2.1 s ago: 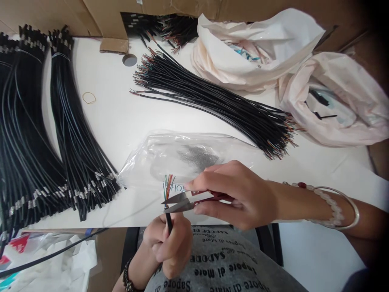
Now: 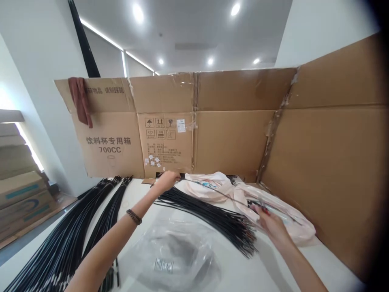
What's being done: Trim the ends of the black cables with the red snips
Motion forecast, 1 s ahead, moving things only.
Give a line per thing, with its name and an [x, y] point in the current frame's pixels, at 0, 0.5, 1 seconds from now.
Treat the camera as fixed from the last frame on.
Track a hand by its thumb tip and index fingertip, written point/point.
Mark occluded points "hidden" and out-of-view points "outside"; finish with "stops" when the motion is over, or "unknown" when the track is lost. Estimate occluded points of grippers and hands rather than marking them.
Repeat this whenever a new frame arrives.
red snips: [258, 208] [262, 243] [267, 282]
left hand: [184, 180]/[180, 178] [180, 197]/[179, 192] [182, 197]/[182, 192]

